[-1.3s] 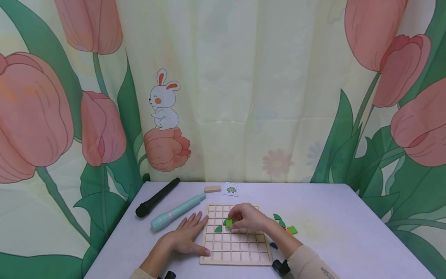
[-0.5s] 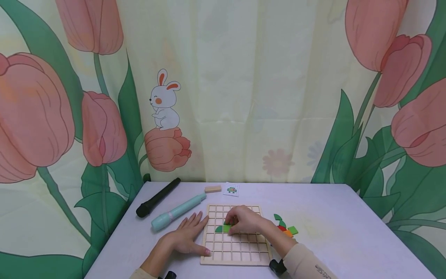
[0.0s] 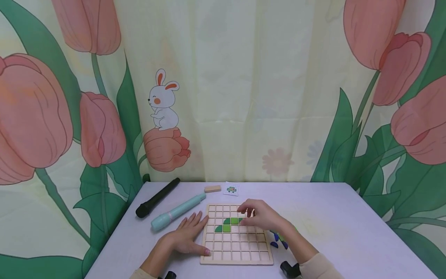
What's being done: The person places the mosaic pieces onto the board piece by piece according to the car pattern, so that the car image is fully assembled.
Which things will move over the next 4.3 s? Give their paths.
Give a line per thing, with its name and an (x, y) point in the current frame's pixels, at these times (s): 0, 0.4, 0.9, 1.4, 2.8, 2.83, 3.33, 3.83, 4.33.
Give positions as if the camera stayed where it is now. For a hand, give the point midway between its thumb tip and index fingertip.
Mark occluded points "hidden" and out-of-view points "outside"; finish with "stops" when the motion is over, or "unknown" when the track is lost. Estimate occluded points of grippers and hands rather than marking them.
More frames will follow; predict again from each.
right hand: (241, 219) (252, 214) (268, 214) (277, 217) (289, 234) (289, 234) (288, 234) (287, 234) (281, 222)

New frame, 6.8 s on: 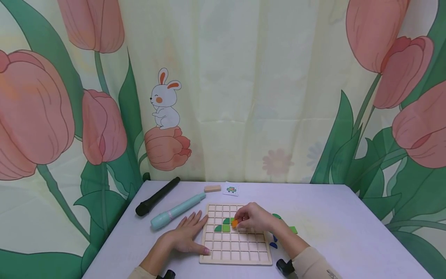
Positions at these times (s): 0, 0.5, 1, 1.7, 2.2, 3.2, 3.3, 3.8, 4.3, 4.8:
red mosaic tile: hidden hidden hidden hidden hidden (276, 224) (276, 224) (276, 222) (273, 219) (257, 216)
right hand: (238, 226) (237, 229) (236, 230) (239, 227) (253, 214) (277, 226) (278, 227) (277, 225) (274, 220) (258, 217)

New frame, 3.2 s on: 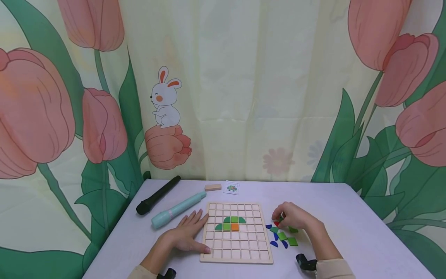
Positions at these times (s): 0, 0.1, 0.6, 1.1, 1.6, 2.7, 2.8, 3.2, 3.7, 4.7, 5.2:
red mosaic tile: (277, 223) (277, 223) (277, 221) (273, 218) (258, 215) (244, 226) stops
right hand: (278, 226) (278, 226) (278, 225) (274, 219) (258, 216) (244, 225) (244, 225) (243, 227) (243, 227) (265, 209) (273, 209)

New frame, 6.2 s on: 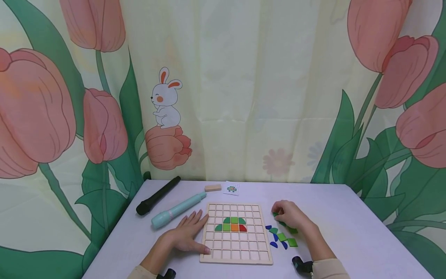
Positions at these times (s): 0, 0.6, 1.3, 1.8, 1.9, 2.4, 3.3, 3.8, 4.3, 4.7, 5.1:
dark green quarter-circle tile: (276, 215) (272, 214) (257, 216) (250, 223) (250, 225) (251, 228) stops
right hand: (276, 217) (273, 216) (258, 215) (252, 224) (252, 225) (251, 227) (256, 223) (268, 217) (279, 219) stops

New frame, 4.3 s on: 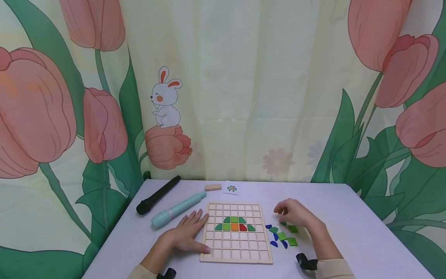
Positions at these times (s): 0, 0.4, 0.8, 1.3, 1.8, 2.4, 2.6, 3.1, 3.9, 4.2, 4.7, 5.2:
dark green quarter-circle tile: (283, 222) (282, 221) (279, 219) (264, 210) (247, 214) (228, 221) (225, 226) (220, 233) stops
right hand: (279, 219) (283, 222) (281, 220) (265, 210) (248, 214) (232, 222) (228, 225) (219, 232) (218, 233) (217, 237) (218, 237) (231, 220)

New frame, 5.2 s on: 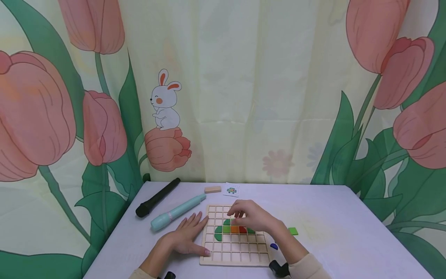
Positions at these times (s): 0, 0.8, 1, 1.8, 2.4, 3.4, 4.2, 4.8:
light green square tile: (293, 231) (293, 231) (293, 231) (293, 231) (292, 231) (271, 211) (252, 210) (238, 223)
right hand: (231, 222) (250, 216) (257, 213) (286, 229) (293, 233) (274, 212) (254, 212) (242, 225)

